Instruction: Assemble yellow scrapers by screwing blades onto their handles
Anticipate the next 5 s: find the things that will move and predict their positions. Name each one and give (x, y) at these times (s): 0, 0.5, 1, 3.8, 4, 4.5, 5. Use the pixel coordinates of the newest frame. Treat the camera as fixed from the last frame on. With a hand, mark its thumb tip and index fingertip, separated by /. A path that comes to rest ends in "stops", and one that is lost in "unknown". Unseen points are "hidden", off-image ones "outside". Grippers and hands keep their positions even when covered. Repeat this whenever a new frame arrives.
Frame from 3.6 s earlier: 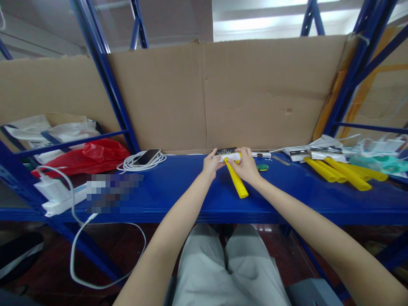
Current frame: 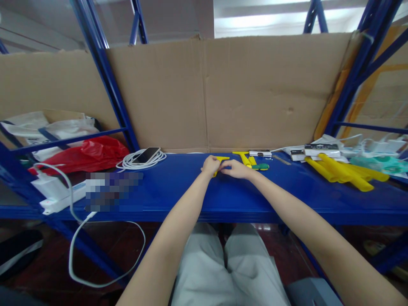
green and yellow screwdriver: (256, 167) (256, 167) (254, 167) (283, 168) stops
thin metal scraper blade: hidden hidden hidden hidden (280, 148) (244, 149) (238, 157)
right hand: (222, 170)/(217, 171) (251, 159)/(248, 161) (257, 167)/(253, 165) unknown

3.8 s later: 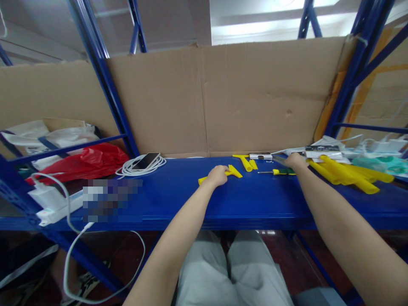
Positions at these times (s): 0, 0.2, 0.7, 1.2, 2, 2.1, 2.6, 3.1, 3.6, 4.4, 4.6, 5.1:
thin metal scraper blade: hidden (280, 151) (244, 153) (238, 161) (239, 162) (239, 161) (240, 160) (240, 163) (246, 165) (240, 163) stops
left hand: (223, 175)/(229, 170) (224, 175)/(229, 170) (227, 173)/(228, 169) (229, 170)/(232, 165) (231, 170)/(234, 165) (230, 170)/(234, 165) (230, 170)/(234, 164) (231, 172)/(238, 165) (235, 171)/(242, 164) (231, 170)/(236, 163) stops

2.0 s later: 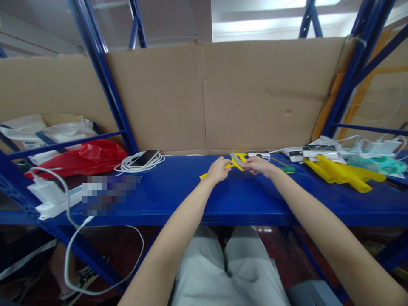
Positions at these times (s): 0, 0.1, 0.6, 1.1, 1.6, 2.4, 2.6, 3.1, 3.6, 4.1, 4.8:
small yellow clamp plate: (251, 162) (251, 162) (251, 162) (251, 162) (251, 162) (251, 162) (251, 162) (252, 161) (262, 153) (254, 157) (240, 165)
left hand: (229, 168)/(232, 163) (229, 168)/(232, 163) (229, 167)/(232, 163) (229, 170)/(236, 164) (233, 169)/(241, 162) (229, 168)/(234, 161) (229, 169)/(234, 162) (229, 170)/(235, 162) (230, 170)/(235, 162) (230, 170)/(235, 161) (231, 172)/(232, 158)
right hand: (238, 165)/(244, 168) (239, 165)/(245, 167) (239, 165)/(242, 166) (237, 166)/(242, 169) (241, 158)/(241, 160) (256, 163)/(256, 164) (251, 163)/(254, 165) (258, 163)/(257, 160) (266, 148)/(265, 149) (253, 155)/(253, 155) (235, 159)/(239, 164)

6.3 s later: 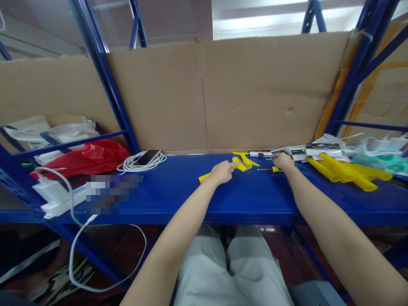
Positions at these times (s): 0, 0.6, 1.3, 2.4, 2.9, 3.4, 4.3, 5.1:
right hand: (275, 160)/(270, 156) (268, 160)/(265, 159) (270, 160)/(269, 157) (239, 160)/(238, 162) (239, 160)/(238, 164) (240, 162)/(239, 165) (237, 163)/(237, 163) (237, 162)/(237, 162)

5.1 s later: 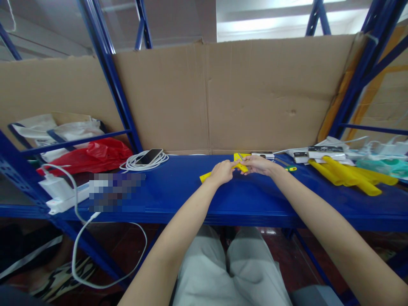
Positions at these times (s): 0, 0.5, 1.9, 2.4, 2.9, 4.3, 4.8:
small yellow clamp plate: (240, 164) (241, 163) (229, 159) stops
left hand: (234, 170)/(239, 161) (233, 169)/(237, 157) (232, 168)/(231, 165) stops
right hand: (239, 163)/(239, 163) (239, 163)/(237, 164) (276, 164)/(273, 162) (277, 162)/(277, 160) (274, 164)/(272, 164) (261, 165)/(261, 166) (262, 165)/(260, 166)

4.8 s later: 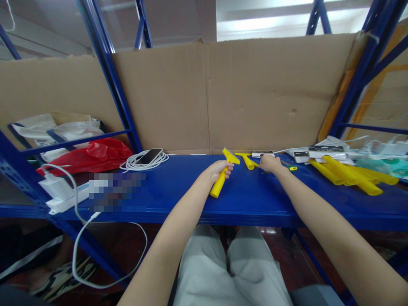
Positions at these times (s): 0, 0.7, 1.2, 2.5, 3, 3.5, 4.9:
green and yellow screwdriver: (283, 170) (283, 170) (283, 170) (283, 170) (283, 170) hidden (254, 160)
right hand: (262, 165)/(261, 166) (257, 166)/(258, 162) (254, 158)/(253, 160) (237, 157)/(237, 154) unknown

